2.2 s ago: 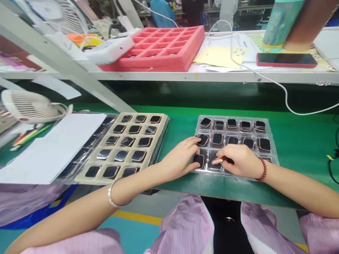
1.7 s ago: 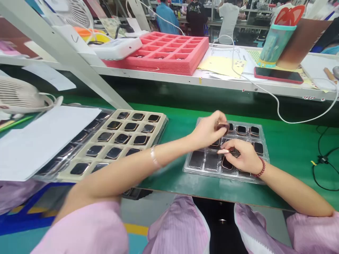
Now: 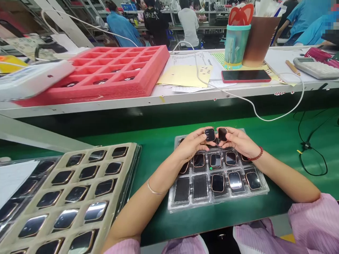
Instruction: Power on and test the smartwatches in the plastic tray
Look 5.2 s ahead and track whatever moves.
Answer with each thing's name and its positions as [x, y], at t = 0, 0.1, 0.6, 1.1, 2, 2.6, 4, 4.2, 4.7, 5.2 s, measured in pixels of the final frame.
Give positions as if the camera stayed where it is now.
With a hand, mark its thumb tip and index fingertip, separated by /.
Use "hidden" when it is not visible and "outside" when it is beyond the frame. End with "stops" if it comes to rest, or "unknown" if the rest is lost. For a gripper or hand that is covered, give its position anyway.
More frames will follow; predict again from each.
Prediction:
rose-gold smartwatch: [210, 134] [209, 135] [208, 137] [207, 138] stops
rose-gold smartwatch: [222, 134] [222, 135] [225, 137] [224, 138] [224, 139] [225, 137] [225, 138] stops
left hand: [211, 135]/[213, 129] [211, 137]/[213, 129] [212, 136]/[212, 133] [213, 140]/[212, 134] [213, 140]/[213, 135] [213, 145]/[212, 133] [212, 143]/[212, 131] [212, 145]/[213, 134] [212, 141]/[213, 137] [212, 141]/[213, 137]
right hand: [224, 135]/[217, 130] [223, 134]/[216, 130] [221, 138]/[217, 134] [220, 142]/[218, 136] [220, 142]/[218, 137] [221, 143]/[218, 134] [223, 142]/[218, 134] [223, 145]/[218, 135] [221, 142]/[217, 138] [221, 142]/[217, 139]

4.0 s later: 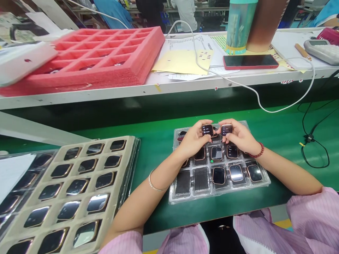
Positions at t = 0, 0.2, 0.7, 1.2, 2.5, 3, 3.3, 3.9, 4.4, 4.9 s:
left hand: [213, 135]/[212, 123] [213, 137]/[214, 126] [212, 133]/[214, 129] [212, 133]/[214, 129] [210, 138]/[212, 125] [211, 136]/[212, 126] [207, 140]/[211, 124] [211, 138]/[211, 124] [211, 137]/[212, 124] [213, 135]/[212, 125]

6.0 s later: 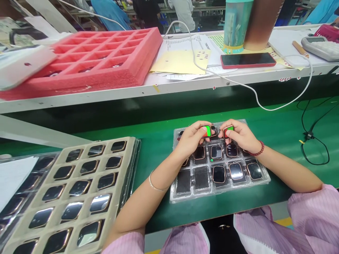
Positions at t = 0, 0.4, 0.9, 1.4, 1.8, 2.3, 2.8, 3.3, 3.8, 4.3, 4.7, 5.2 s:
rose-gold smartwatch: [207, 131] [207, 131] [207, 130] [210, 132] [210, 132] [207, 130] [205, 130] [206, 127] [197, 119] [208, 129] stops
rose-gold smartwatch: [229, 131] [228, 131] [227, 130] [228, 130] [227, 130] [226, 129] [224, 130] [228, 123] [231, 118] [228, 128] [227, 130] [227, 131]
left hand: [211, 127]/[212, 127] [213, 133]/[213, 126] [212, 138]/[213, 126] [212, 135]/[216, 125] [212, 135]/[216, 126] [211, 136]/[213, 123] [211, 138]/[210, 125] [213, 136]/[210, 120] [196, 114]/[207, 121] [212, 136]/[211, 121] [212, 135]/[213, 124] [212, 135]/[214, 124]
right hand: [222, 133]/[221, 131] [222, 133]/[220, 127] [223, 137]/[220, 126] [223, 137]/[221, 128] [223, 135]/[220, 126] [223, 136]/[219, 124] [223, 135]/[217, 123] [223, 134]/[222, 113] [233, 112]/[221, 121] [222, 136]/[220, 123] [222, 137]/[220, 127] [222, 138]/[220, 128]

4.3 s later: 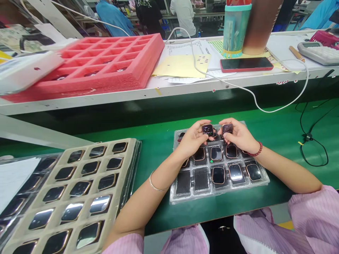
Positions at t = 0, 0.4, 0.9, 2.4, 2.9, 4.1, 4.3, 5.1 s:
rose-gold smartwatch: [208, 130] [208, 132] [208, 132] [209, 132] [208, 131] [218, 230] [216, 230] [214, 135]
rose-gold smartwatch: [227, 129] [226, 131] [226, 132] [226, 132] [226, 133] [227, 131] [226, 131] [259, 193]
left hand: [211, 137]/[211, 122] [211, 136]/[212, 125] [212, 136]/[213, 125] [211, 137]/[214, 126] [212, 140]/[211, 124] outside/[242, 229] unknown
right hand: [221, 137]/[219, 124] [221, 138]/[219, 128] [222, 138]/[219, 129] [221, 138]/[218, 130] [221, 139]/[218, 130] [223, 138]/[220, 129] [222, 135]/[219, 127] [293, 230]/[235, 194]

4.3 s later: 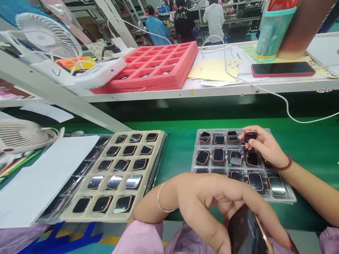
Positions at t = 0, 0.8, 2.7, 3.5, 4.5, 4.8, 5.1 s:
rose-gold smartwatch: [249, 231] [241, 138] [236, 144] [230, 136] [236, 137] stops
rose-gold smartwatch: [251, 137] [299, 208] hidden [248, 138] [244, 138] stops
right hand: [246, 140]/[243, 131] outside/[267, 202] unknown

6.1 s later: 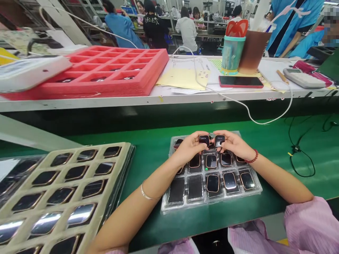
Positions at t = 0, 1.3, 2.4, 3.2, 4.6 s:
rose-gold smartwatch: [204, 141] hidden [176, 193] stops
rose-gold smartwatch: [219, 141] hidden [196, 188] stops
rose-gold smartwatch: [213, 183] [213, 183] [208, 136] [207, 132] [209, 138]
rose-gold smartwatch: [230, 181] [230, 181] [224, 138] [221, 132] [223, 138]
left hand: [209, 145]/[209, 135] [206, 182]/[206, 175] [212, 132]/[213, 129] [210, 131]/[208, 124] [215, 140]/[215, 134]
right hand: [219, 145]/[213, 134] [228, 175]/[232, 171] [220, 141]/[222, 135] [223, 133]/[215, 126] [220, 141]/[216, 135]

